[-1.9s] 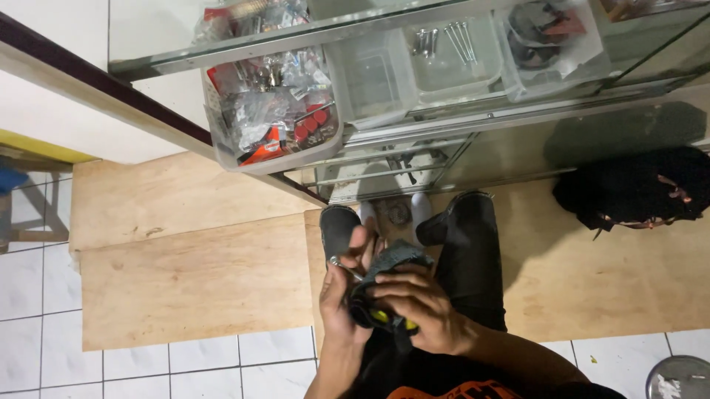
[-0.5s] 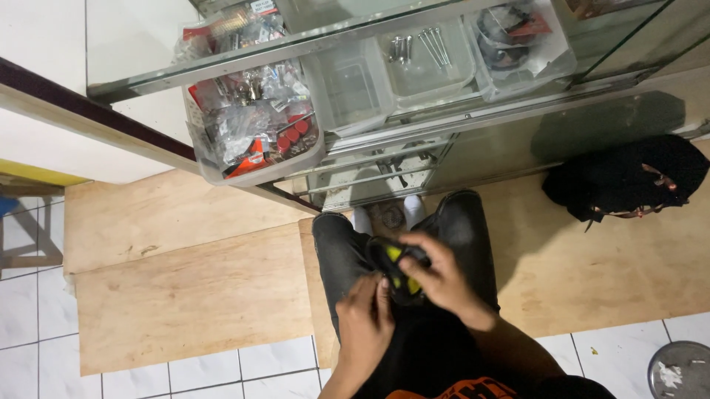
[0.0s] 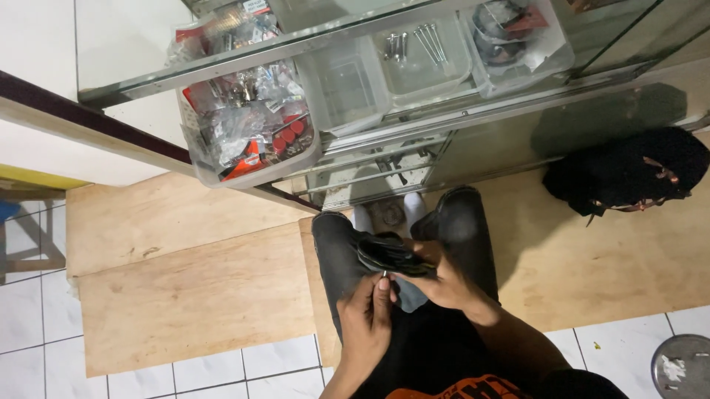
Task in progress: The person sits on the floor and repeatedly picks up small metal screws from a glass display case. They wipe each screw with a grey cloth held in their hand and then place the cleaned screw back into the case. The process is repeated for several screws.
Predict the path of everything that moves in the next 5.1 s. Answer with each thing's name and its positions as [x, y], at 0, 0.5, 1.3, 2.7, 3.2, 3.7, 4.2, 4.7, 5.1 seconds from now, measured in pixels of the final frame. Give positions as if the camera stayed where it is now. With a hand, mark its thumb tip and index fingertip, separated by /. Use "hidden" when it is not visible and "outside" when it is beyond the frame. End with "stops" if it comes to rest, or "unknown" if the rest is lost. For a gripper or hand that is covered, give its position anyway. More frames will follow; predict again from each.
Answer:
grey cloth with black and yellow cuff: [399, 266] [428, 246] [437, 241] [446, 245] [454, 224] [455, 226] [456, 225] [448, 225] [441, 222]
long silver screw: [384, 276] [367, 248] hidden hidden hidden hidden hidden hidden hidden
left hand: [385, 279]/[395, 279] [372, 251]/[376, 251] [396, 56]/[393, 49] [441, 101]/[448, 84] [304, 130]/[293, 129] [306, 108]/[301, 110] [283, 132]/[257, 122] [395, 256]/[405, 260] [387, 265]/[399, 278]
right hand: [393, 278]/[389, 263] [429, 242]/[427, 235] [438, 240]/[432, 238] [446, 244]/[440, 243] [453, 233]/[449, 229] [453, 231]/[446, 226] [453, 231]/[444, 228] [444, 235]/[441, 214] [434, 233]/[431, 203]

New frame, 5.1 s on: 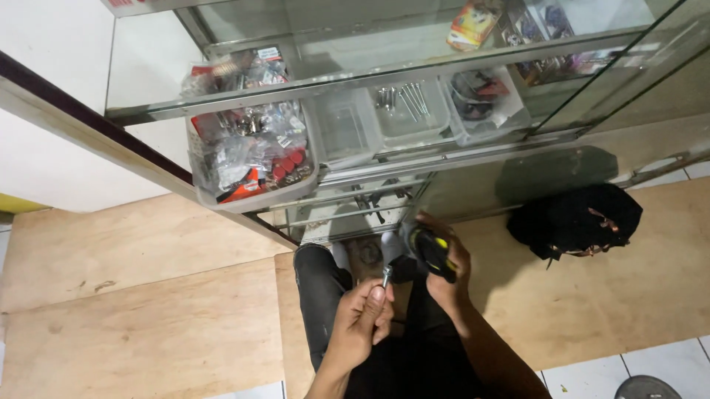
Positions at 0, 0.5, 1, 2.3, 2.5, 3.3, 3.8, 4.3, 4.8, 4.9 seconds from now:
grey cloth with black and yellow cuff: [427, 249] [419, 253] [421, 270] [409, 254] [408, 262] [422, 301] [393, 306] [394, 310] [412, 293] [390, 299]
long silver screw: [386, 278] [394, 281] [383, 279] [373, 283] [365, 274] [347, 279] [342, 279] [352, 271] [355, 265] [375, 263]
left hand: [380, 288]/[391, 302] [388, 292]/[397, 305] [377, 290]/[389, 303] [368, 292]/[380, 304] [366, 284]/[374, 294] [348, 278]/[350, 276] [349, 282]/[350, 280] [360, 275]/[363, 273] [362, 284]/[368, 269] [372, 297]/[382, 287]
right hand: [421, 260]/[419, 231] [442, 257]/[417, 227] [405, 271]/[414, 254] [398, 262]/[400, 233] [403, 267]/[401, 248] [429, 292]/[399, 286] [386, 311]/[382, 288] [383, 317]/[387, 286] [398, 301]/[399, 270] [377, 310]/[383, 289]

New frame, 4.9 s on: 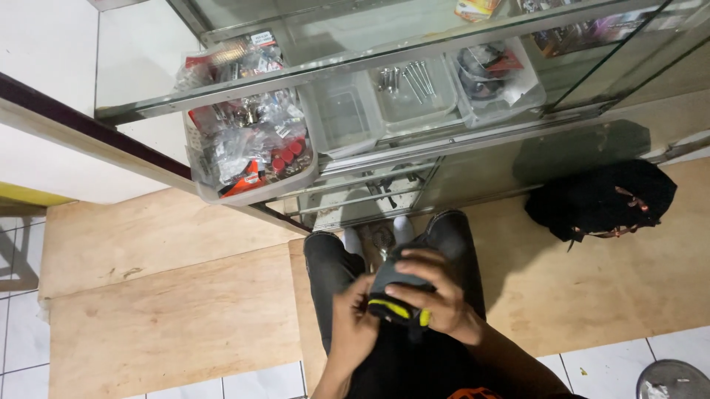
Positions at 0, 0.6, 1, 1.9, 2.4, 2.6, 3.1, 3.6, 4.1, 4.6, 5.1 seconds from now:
grey cloth with black and yellow cuff: [399, 293] [405, 288] [404, 296] [423, 282] [421, 278] [422, 249] [431, 271] [413, 289] [416, 267] [407, 293] [405, 299]
long silver screw: [384, 256] [391, 264] [392, 266] [388, 274] [391, 276] [403, 288] [361, 263] [344, 265] [383, 277] [372, 273] [370, 266]
left hand: [381, 291]/[391, 281] [388, 303]/[400, 294] [388, 302]/[402, 296] [385, 290]/[396, 294] [384, 290]/[399, 296] [392, 297]/[403, 311] [365, 271]/[384, 270] [347, 267]/[361, 262] [388, 293]/[393, 278] [377, 283]/[387, 279] [373, 279]/[383, 270]
right hand: [385, 303]/[391, 283] [386, 296]/[391, 288] [389, 304]/[391, 296] [406, 288]/[414, 271] [408, 291]/[413, 267] [409, 259]/[414, 232] [415, 275]/[418, 249] [402, 293]/[402, 268] [389, 285]/[403, 257] [395, 298]/[397, 277] [398, 299]/[398, 276]

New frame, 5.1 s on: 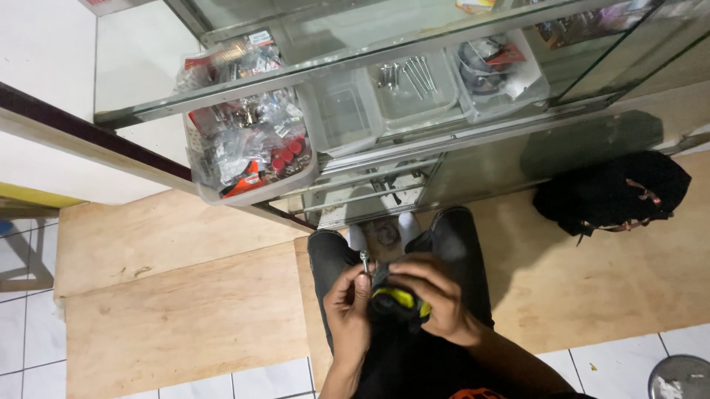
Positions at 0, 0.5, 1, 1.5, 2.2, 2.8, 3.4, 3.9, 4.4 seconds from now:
grey cloth with black and yellow cuff: [399, 296] [400, 294] [398, 304] [405, 304] [419, 269] [399, 284] [405, 285] [414, 252] [406, 287]
long silver screw: [365, 264] [357, 263] [347, 267] [342, 268] [377, 276] hidden hidden [376, 286] hidden
left hand: [368, 277]/[378, 268] [362, 276]/[371, 273] [351, 270]/[357, 270] [343, 267]/[354, 275] [374, 285]/[389, 294] [381, 297]/[392, 301] [380, 295]/[387, 293] [375, 295]/[389, 295] [383, 298]/[390, 297]
right hand: [393, 296]/[392, 274] [393, 295]/[392, 271] [389, 306]/[386, 290] [394, 310]/[391, 292] [397, 284]/[413, 260] [378, 295]/[388, 279] [383, 291]/[391, 281] [394, 263]/[405, 245] [385, 290]/[393, 290]

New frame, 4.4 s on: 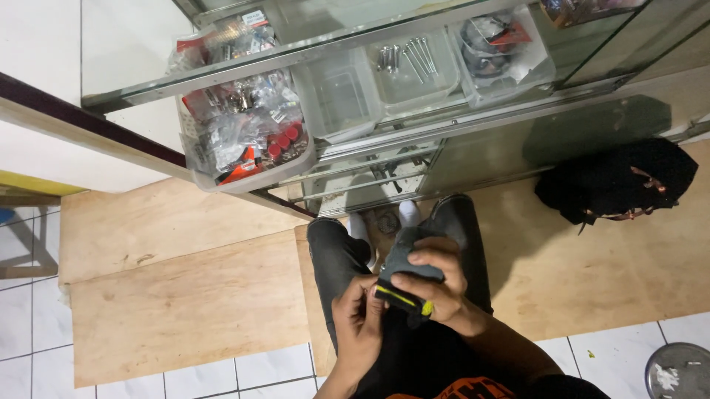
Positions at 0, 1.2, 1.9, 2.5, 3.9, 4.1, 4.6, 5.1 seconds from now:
grey cloth with black and yellow cuff: [407, 277] [409, 273] [413, 278] [403, 278] [392, 283] [420, 276] [446, 251] [448, 256]
long silver screw: hidden hidden [381, 272] hidden [352, 260] [366, 261] [409, 102] hidden
left hand: [384, 288]/[390, 287] [379, 289]/[393, 301] [374, 282]/[390, 296] [375, 283]/[387, 301] [344, 260]/[353, 254] [352, 254]/[360, 247] [406, 116]/[407, 110] [387, 83]/[378, 80]
right hand: [385, 279]/[393, 280] [386, 285]/[396, 270] [382, 280]/[401, 273] [391, 276]/[390, 262] [414, 296]/[387, 266] [416, 282]/[409, 259] [448, 263]/[452, 240] [451, 267]/[456, 242]

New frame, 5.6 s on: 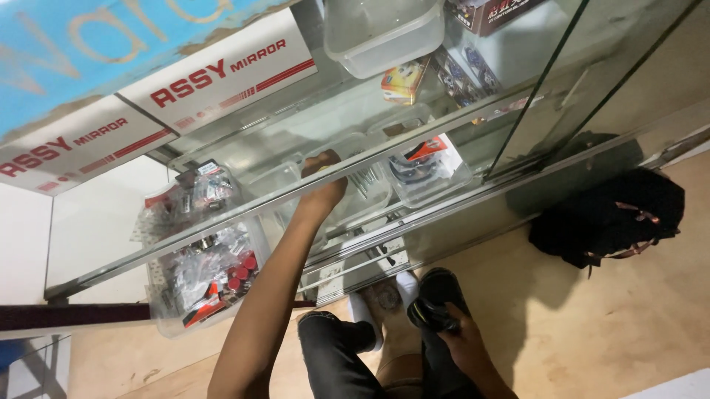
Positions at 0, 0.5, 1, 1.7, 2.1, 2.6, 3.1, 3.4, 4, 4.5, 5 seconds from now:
grey cloth with black and yellow cuff: [433, 321] [437, 320] [432, 334] [433, 334] [429, 333] [432, 326] [447, 315] [454, 334] [438, 306] [410, 295] [298, 365]
empty clear plastic tray: [277, 202] [277, 202] [277, 202] [277, 202] [287, 214] [262, 225] stops
large plastic tub of packaged parts: [204, 253] [204, 253] [204, 253] [204, 253] [204, 253] [204, 253] [177, 245] [207, 262] [175, 251] stops
orange and black packet with white back: [203, 303] [203, 303] [203, 303] [203, 303] [203, 303] [203, 303] [203, 303] [203, 303] [196, 277] [202, 359] outside
left hand: [321, 158]/[318, 166] [326, 317]/[322, 301] [354, 209]/[352, 187] [333, 239]/[340, 202] [308, 250]/[311, 236] [300, 262]/[301, 236] [192, 328]/[187, 310] [221, 311]/[213, 306] [225, 279]/[178, 238] [205, 355]/[215, 317] outside/[266, 348]
right hand: [437, 331]/[438, 304] [439, 325]/[434, 311] [431, 337]/[429, 320] [432, 338]/[427, 320] [428, 338]/[422, 320] [429, 330]/[424, 316] [448, 319]/[451, 304] [449, 319]/[449, 317] [436, 312]/[435, 307] [409, 295]/[410, 282] [297, 384]/[269, 380]

